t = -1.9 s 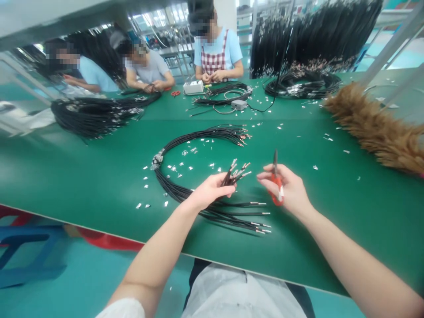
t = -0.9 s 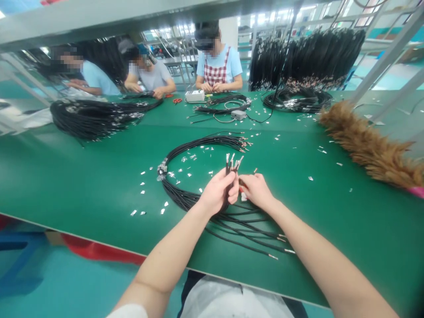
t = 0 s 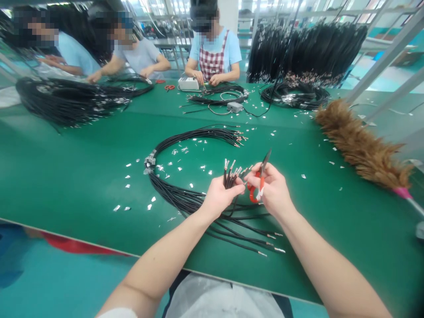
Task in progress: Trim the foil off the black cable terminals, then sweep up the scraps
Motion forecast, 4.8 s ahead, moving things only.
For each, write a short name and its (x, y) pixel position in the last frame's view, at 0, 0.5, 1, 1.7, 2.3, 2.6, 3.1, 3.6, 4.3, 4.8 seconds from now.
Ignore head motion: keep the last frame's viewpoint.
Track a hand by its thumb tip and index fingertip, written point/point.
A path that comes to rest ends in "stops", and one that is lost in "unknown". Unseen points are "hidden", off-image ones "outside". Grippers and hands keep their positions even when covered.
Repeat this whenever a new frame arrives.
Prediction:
red-handled scissors: (259, 180) (252, 183) (253, 185) (253, 182) (251, 188) (250, 187) (247, 193) (248, 194) (258, 188) (255, 187)
left hand: (246, 186)/(242, 186) (244, 186)/(238, 187) (244, 185)/(240, 193) (241, 187)/(238, 192) (245, 188)/(238, 189) (243, 188)/(236, 188) (229, 175)/(227, 181) (230, 176)/(228, 182) (234, 181)/(230, 182) (240, 187)/(236, 189)
right hand: (248, 177)/(254, 171) (242, 181)/(247, 172) (242, 181)/(249, 176) (241, 179)/(247, 172) (243, 184)/(246, 177) (244, 184)/(246, 177) (235, 196)/(242, 185) (236, 194)/(242, 184) (242, 183)/(246, 178) (241, 182)/(246, 178)

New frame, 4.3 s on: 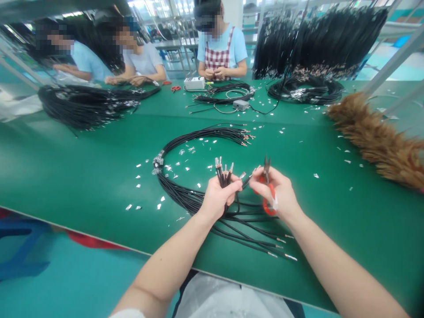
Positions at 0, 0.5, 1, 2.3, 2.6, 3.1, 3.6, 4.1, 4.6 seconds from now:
red-handled scissors: (268, 189) (264, 188) (262, 188) (259, 197) (264, 194) (263, 214) (273, 209) (269, 179) (267, 179)
left hand: (242, 182)/(238, 182) (249, 187)/(244, 189) (249, 188)/(242, 188) (240, 178)/(240, 184) (244, 182)/(242, 188) (242, 179)/(242, 185) (247, 184)/(247, 188) (248, 184)/(246, 187) (245, 183)/(242, 184)
right hand: (251, 183)/(255, 178) (250, 182)/(255, 178) (249, 181)/(254, 177) (241, 191)/(249, 188) (251, 190)/(259, 185) (247, 203)/(249, 213) (266, 192)/(258, 205) (250, 172)/(259, 168) (250, 172)/(258, 169)

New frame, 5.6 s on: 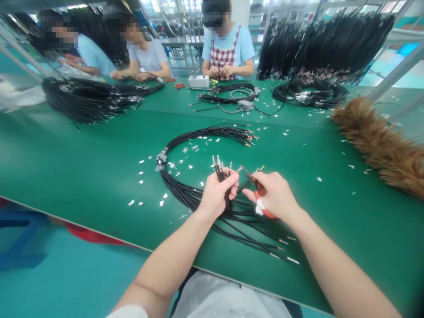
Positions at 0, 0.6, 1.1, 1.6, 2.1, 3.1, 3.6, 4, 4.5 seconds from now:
red-handled scissors: (259, 194) (261, 195) (263, 184) (263, 185) (255, 192) (257, 198) (260, 191) (259, 201) (260, 199)
left hand: (239, 174)/(235, 177) (240, 177)/(234, 178) (248, 184)/(240, 186) (250, 186)/(245, 189) (250, 185)/(242, 185) (243, 176)/(238, 179) (242, 178)/(241, 180) (236, 172)/(235, 175) (235, 174)/(234, 175)
right hand: (245, 189)/(253, 186) (247, 188)/(252, 187) (247, 179)/(257, 175) (249, 181)/(257, 175) (249, 181)/(250, 179) (240, 195)/(248, 189) (249, 183)/(255, 179) (239, 196)/(249, 207) (247, 186)/(245, 200)

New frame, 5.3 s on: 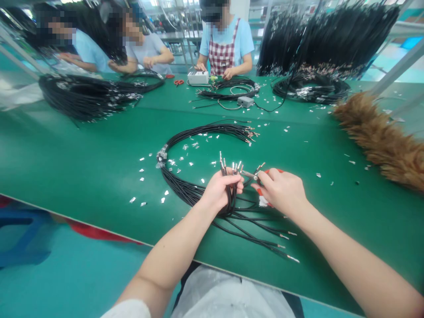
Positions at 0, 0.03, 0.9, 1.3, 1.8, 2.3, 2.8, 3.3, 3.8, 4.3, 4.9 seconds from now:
red-handled scissors: (264, 184) (264, 184) (271, 185) (267, 169) (264, 169) (260, 174) (266, 172) (263, 173) (256, 177) (261, 180) (256, 187)
left hand: (242, 176)/(235, 174) (242, 176)/(235, 174) (244, 173)/(238, 173) (248, 178)/(244, 176) (249, 180)/(246, 186) (248, 179)/(241, 178) (246, 176)/(241, 179) (247, 175)/(239, 178) (247, 175)/(240, 178) (243, 171)/(241, 174) (241, 170)/(235, 172)
right hand: (256, 181)/(265, 181) (256, 181)/(264, 181) (261, 178)/(266, 179) (252, 165)/(258, 158) (250, 171)/(257, 164) (246, 171)/(255, 166) (251, 169)/(261, 163) (248, 168)/(256, 165) (249, 174)/(250, 170) (247, 174)/(253, 170) (243, 184)/(251, 179)

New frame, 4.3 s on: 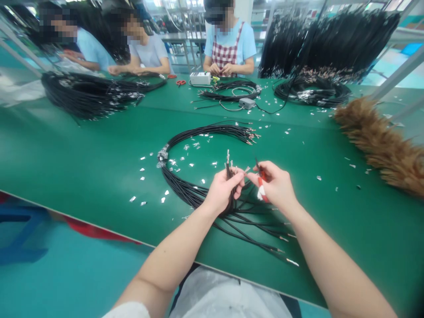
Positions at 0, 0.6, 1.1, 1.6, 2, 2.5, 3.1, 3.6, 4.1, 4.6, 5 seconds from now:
red-handled scissors: (262, 182) (257, 189) (266, 183) (262, 177) (262, 179) (260, 181) (255, 187) (252, 191) (266, 204) (265, 203) (272, 175)
left hand: (244, 173)/(242, 175) (242, 171)/(236, 174) (239, 170)/(234, 172) (246, 176)/(242, 179) (250, 178)/(242, 179) (248, 178)/(242, 179) (233, 165)/(232, 170) (242, 171)/(238, 175) (241, 171)/(237, 177) (242, 172)/(240, 178) (248, 176)/(249, 177)
right hand: (248, 176)/(254, 172) (244, 185)/(251, 180) (247, 177)/(253, 172) (249, 174)/(257, 170) (249, 174)/(255, 170) (248, 173)/(254, 171) (237, 183)/(248, 177) (241, 184)/(247, 180) (248, 196)/(261, 210) (250, 186)/(253, 202) (253, 174)/(264, 161)

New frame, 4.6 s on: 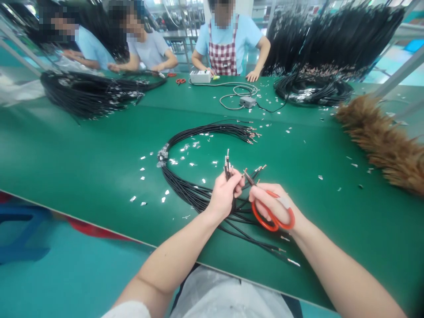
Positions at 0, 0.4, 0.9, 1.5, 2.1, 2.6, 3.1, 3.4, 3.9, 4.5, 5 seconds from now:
red-handled scissors: (266, 203) (273, 175) (264, 176) (256, 190) (266, 187) (265, 180) (256, 184) (259, 182) (259, 183) (251, 192) (257, 192)
left hand: (243, 172)/(241, 178) (250, 176)/(250, 177) (250, 177)/(245, 183) (241, 171)/(239, 175) (238, 170)/(236, 172) (247, 178)/(244, 182) (250, 179)/(242, 180) (249, 179)/(241, 180) (248, 179)/(242, 182) (233, 167)/(231, 170) (240, 176)/(236, 178)
right hand: (251, 186)/(254, 202) (255, 174)/(266, 161) (248, 170)/(255, 163) (243, 186)/(250, 181) (248, 181)/(253, 176) (247, 174)/(260, 169) (247, 177)/(252, 173) (249, 175)/(254, 173) (249, 173)/(254, 171) (238, 183)/(245, 179) (237, 189)/(247, 184)

